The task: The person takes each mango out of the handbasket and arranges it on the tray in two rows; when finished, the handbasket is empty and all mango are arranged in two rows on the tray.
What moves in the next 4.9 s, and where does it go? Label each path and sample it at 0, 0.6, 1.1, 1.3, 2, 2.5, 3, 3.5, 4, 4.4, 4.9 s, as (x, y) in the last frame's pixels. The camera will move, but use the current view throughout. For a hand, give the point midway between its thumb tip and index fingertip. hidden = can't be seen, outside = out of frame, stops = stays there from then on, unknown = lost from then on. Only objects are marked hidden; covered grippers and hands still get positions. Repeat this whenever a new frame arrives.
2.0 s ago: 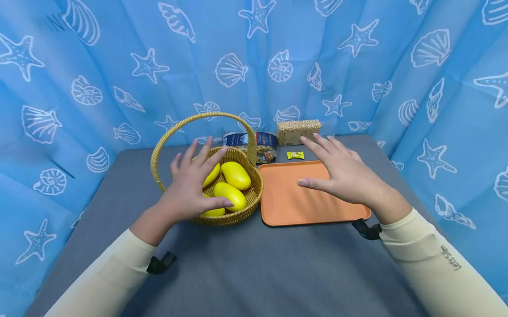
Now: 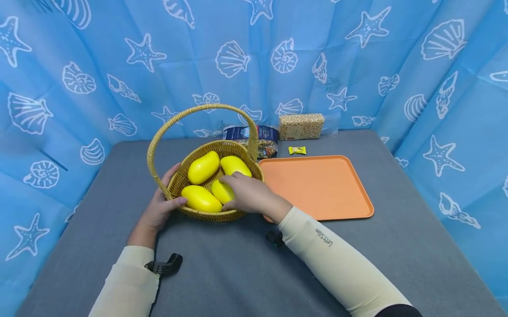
yellow mango: (225, 191) (225, 180) (243, 174) (258, 171) (281, 165) (286, 168) (287, 173) (289, 171) stops
right hand: (226, 194) (231, 180) (254, 169) (269, 165) (287, 161) (293, 164) (299, 166) (292, 167) (296, 167) stops

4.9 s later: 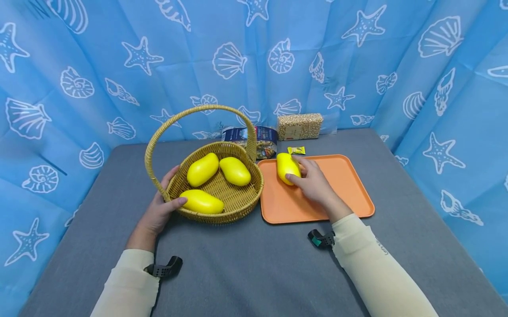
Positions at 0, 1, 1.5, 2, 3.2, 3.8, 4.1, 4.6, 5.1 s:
yellow mango: (202, 202) (202, 202) (202, 202) (202, 202) (201, 203) (203, 182) (206, 176) (225, 172) (250, 171)
right hand: (294, 164) (300, 143) (269, 162) (229, 177) (207, 202) (210, 182) (214, 173) (235, 169) (262, 167)

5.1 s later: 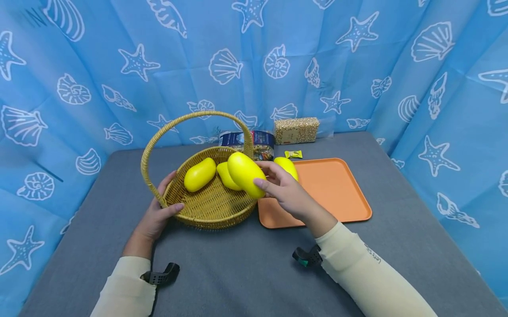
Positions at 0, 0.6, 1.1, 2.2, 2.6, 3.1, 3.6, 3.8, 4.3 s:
yellow mango: (247, 175) (286, 167) (313, 166) (318, 170) stops
right hand: (259, 171) (298, 163) (325, 161) (328, 165) (328, 165) (330, 163) (336, 151) (336, 144) (320, 137)

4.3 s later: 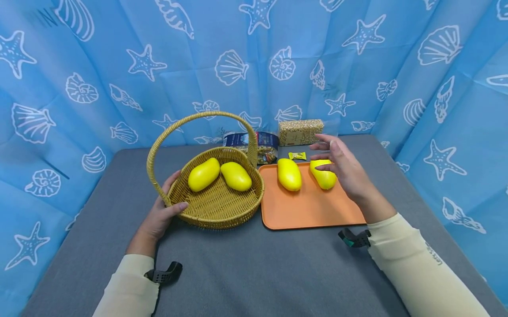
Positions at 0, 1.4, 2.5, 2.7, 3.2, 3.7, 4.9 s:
yellow mango: (236, 176) (236, 176) (227, 178) (227, 180) (222, 179) (223, 171) (264, 182)
right hand: (325, 139) (229, 170) (233, 182) (233, 183) (229, 179) (229, 171) (272, 183)

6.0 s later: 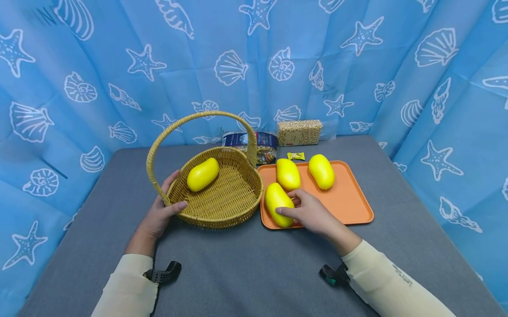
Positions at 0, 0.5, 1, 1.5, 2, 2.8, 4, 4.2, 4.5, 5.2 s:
right hand: (287, 203) (285, 202) (286, 202) (288, 202) (296, 189) (282, 163) (224, 155) (218, 159) (212, 161) (200, 183)

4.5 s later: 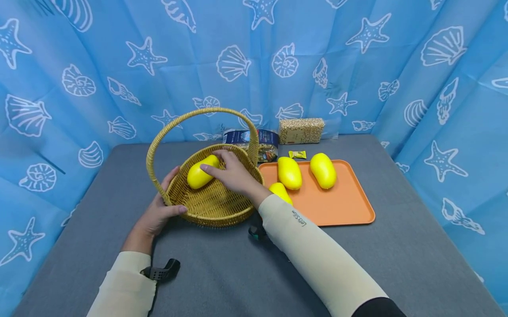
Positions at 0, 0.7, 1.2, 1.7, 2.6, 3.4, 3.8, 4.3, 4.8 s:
yellow mango: (203, 172) (203, 180) (212, 184) (204, 179) (202, 171) (229, 165) (251, 168) (281, 179) (310, 185)
right hand: (213, 159) (201, 181) (210, 176) (211, 178) (209, 170) (235, 164) (258, 168) (291, 178) (319, 184)

